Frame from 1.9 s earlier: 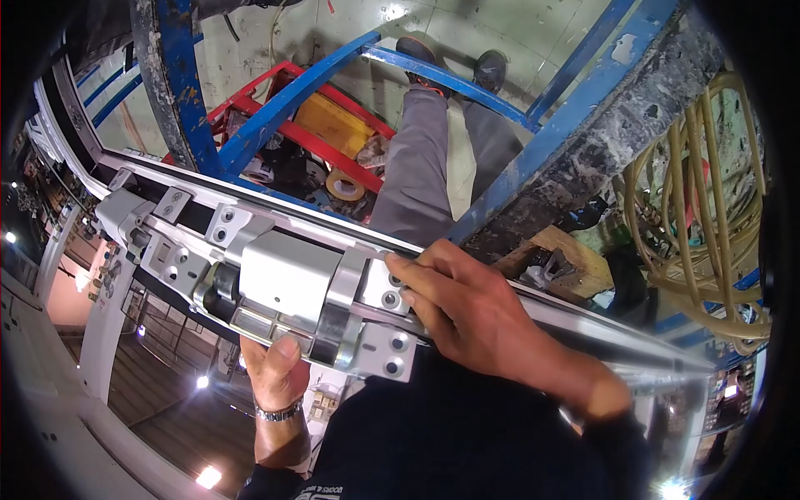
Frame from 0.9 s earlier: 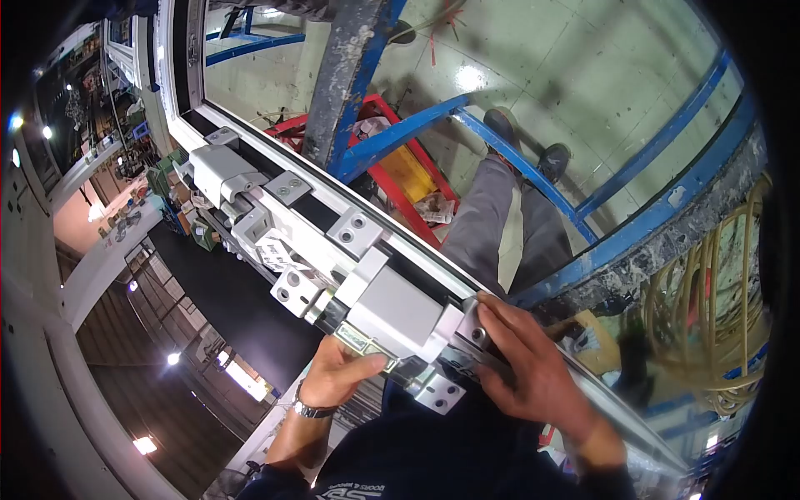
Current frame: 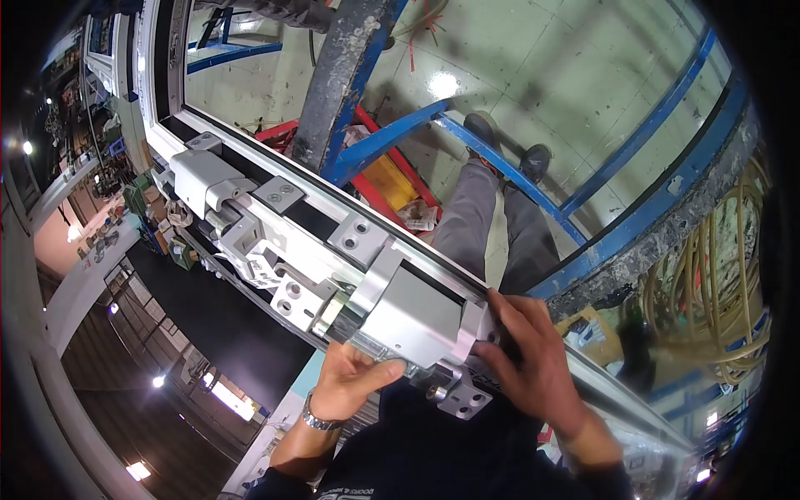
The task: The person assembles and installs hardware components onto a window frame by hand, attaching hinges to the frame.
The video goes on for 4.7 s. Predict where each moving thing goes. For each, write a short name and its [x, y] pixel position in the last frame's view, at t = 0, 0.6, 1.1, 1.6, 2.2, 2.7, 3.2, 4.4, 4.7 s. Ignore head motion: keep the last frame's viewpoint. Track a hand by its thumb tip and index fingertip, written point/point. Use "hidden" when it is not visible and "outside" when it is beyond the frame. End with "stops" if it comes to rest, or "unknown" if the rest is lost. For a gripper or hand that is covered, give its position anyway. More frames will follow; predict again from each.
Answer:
silver metal hinge: [412, 321] [412, 321] [412, 322] [415, 325] [414, 316] [416, 315] [415, 316] [428, 288] [437, 282]
left hand: [398, 364]/[398, 330] [336, 384]/[318, 380] [360, 299]/[395, 244] [361, 290]/[402, 263] [342, 268]/[386, 221] [344, 268]/[383, 225] [338, 262]/[378, 239] [321, 279]/[354, 230] [320, 270]/[340, 232]
right hand: [481, 350]/[494, 295] [476, 349]/[492, 301] [475, 349]/[496, 301] [487, 352]/[506, 309] [482, 351]/[505, 308] [481, 350]/[504, 311] [483, 361]/[498, 312] [468, 359]/[503, 323] [472, 359]/[500, 330]

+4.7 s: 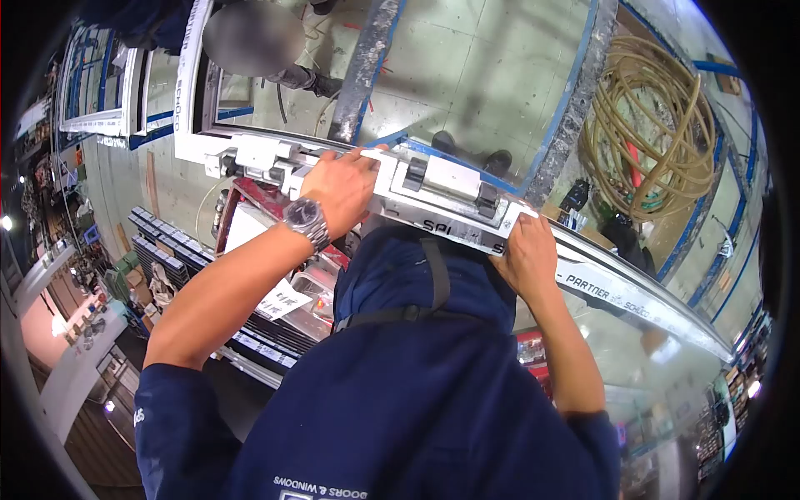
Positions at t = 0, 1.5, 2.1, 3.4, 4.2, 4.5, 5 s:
silver metal hinge: [450, 186] [466, 173] [469, 182] [461, 185] [453, 175] [457, 174] [463, 198]
silver metal hinge: [258, 155] [267, 153] [268, 150] [280, 135] stops
left hand: [362, 208]/[375, 172] [207, 173]/[210, 144] [210, 146]/[222, 139] [353, 169]/[388, 133] [380, 209]/[384, 161] [379, 208]/[383, 161] [395, 215]/[404, 161]
right hand: [495, 252]/[504, 208] [490, 248]/[503, 207] [487, 252]/[496, 209] [490, 258]/[504, 213] [487, 250]/[505, 206] [490, 245]/[516, 209] [503, 251]/[516, 195]

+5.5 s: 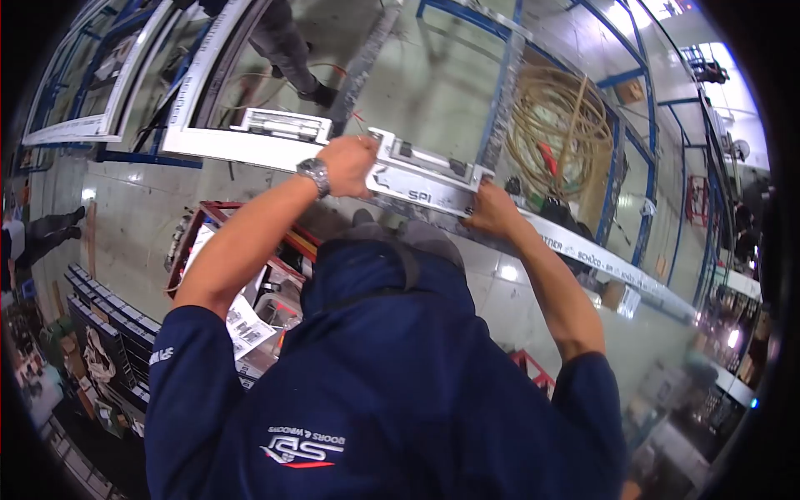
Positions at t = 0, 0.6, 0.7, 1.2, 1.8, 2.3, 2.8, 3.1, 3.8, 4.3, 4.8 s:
right hand: [464, 219]/[469, 191] [490, 176]/[494, 167] [480, 163]/[476, 171] [472, 167]/[467, 176] [467, 160]/[469, 178] [463, 152]/[473, 182] [460, 156]/[474, 182] [460, 158]/[474, 181] [460, 156]/[466, 176] [462, 152]/[480, 181] [459, 170]/[471, 181]

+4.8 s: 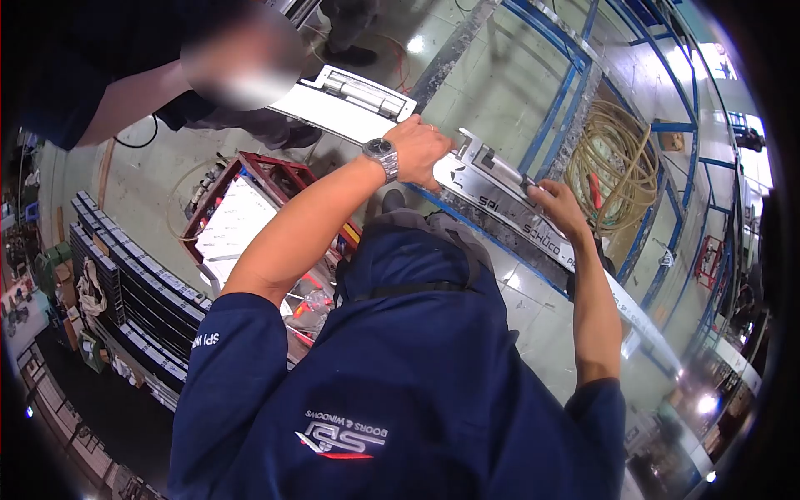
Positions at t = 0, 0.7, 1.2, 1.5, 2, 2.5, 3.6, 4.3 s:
left hand: [433, 188]/[445, 147] [430, 183]/[449, 148] [438, 174]/[455, 149] [437, 157]/[449, 152] [435, 159]/[440, 157] [442, 155]/[435, 161] [439, 161]/[447, 156] [455, 183]/[462, 118]
right hand: [530, 190]/[534, 201] [528, 191]/[530, 198] [524, 212]/[532, 196] [534, 207]/[535, 192] [538, 212]/[531, 195] [538, 208]/[532, 197] [531, 198]/[532, 189] [524, 185]/[536, 199]

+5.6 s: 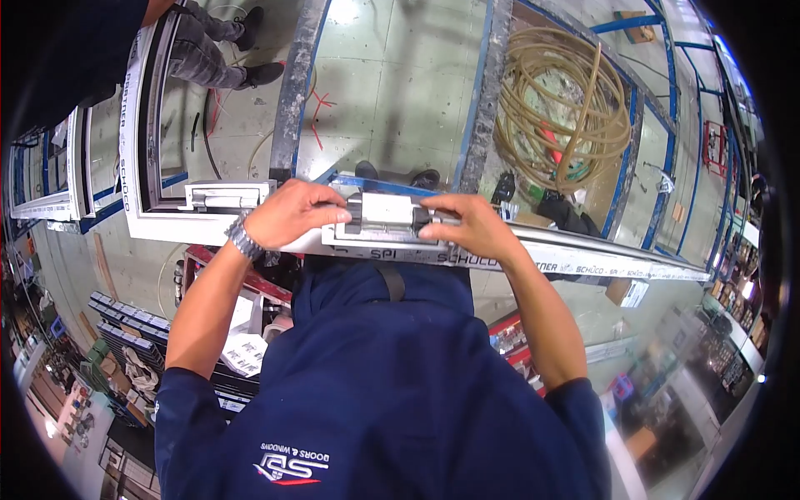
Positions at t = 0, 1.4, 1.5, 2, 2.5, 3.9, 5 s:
silver metal hinge: [386, 214] [388, 222] [388, 230] [384, 237] [384, 228] stops
left hand: [345, 218]/[340, 205] [345, 215]/[339, 205] [346, 237]/[339, 213] [331, 277]/[336, 244] [328, 224]/[337, 204] [330, 222]/[341, 194] [326, 226]/[339, 196]
right hand: [422, 237]/[425, 206] [414, 261]/[424, 213] [414, 271]/[424, 211] [423, 285]/[431, 244] [436, 264]/[434, 226] [431, 234]/[428, 206] [433, 235]/[431, 206]

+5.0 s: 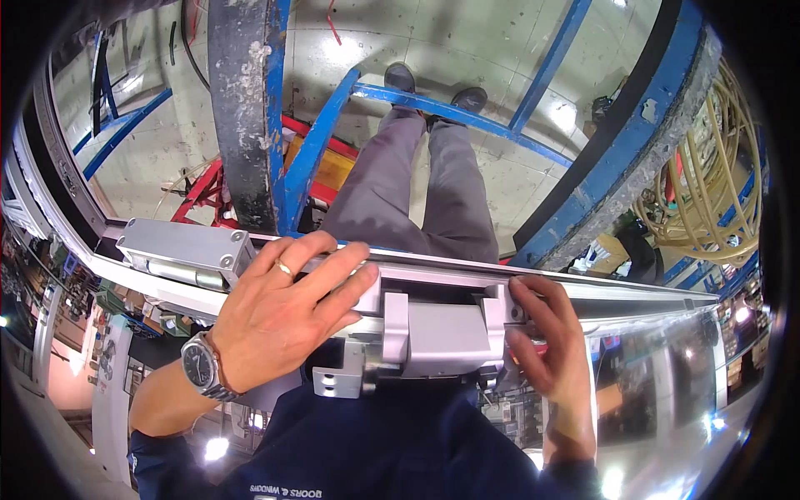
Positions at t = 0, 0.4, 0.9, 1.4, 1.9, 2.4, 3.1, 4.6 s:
left hand: [347, 322]/[368, 270] [320, 317]/[353, 280] [318, 322]/[356, 280] [329, 337]/[364, 289] [358, 318]/[360, 263] [359, 326]/[379, 269] [366, 353]/[386, 321] [350, 339]/[334, 281]
right hand: [506, 343]/[518, 286] [517, 337]/[513, 294] [510, 384]/[545, 315] [463, 373]/[502, 313] [456, 371]/[500, 324] [462, 379]/[502, 308] [487, 363]/[502, 308] [504, 328]/[516, 278]

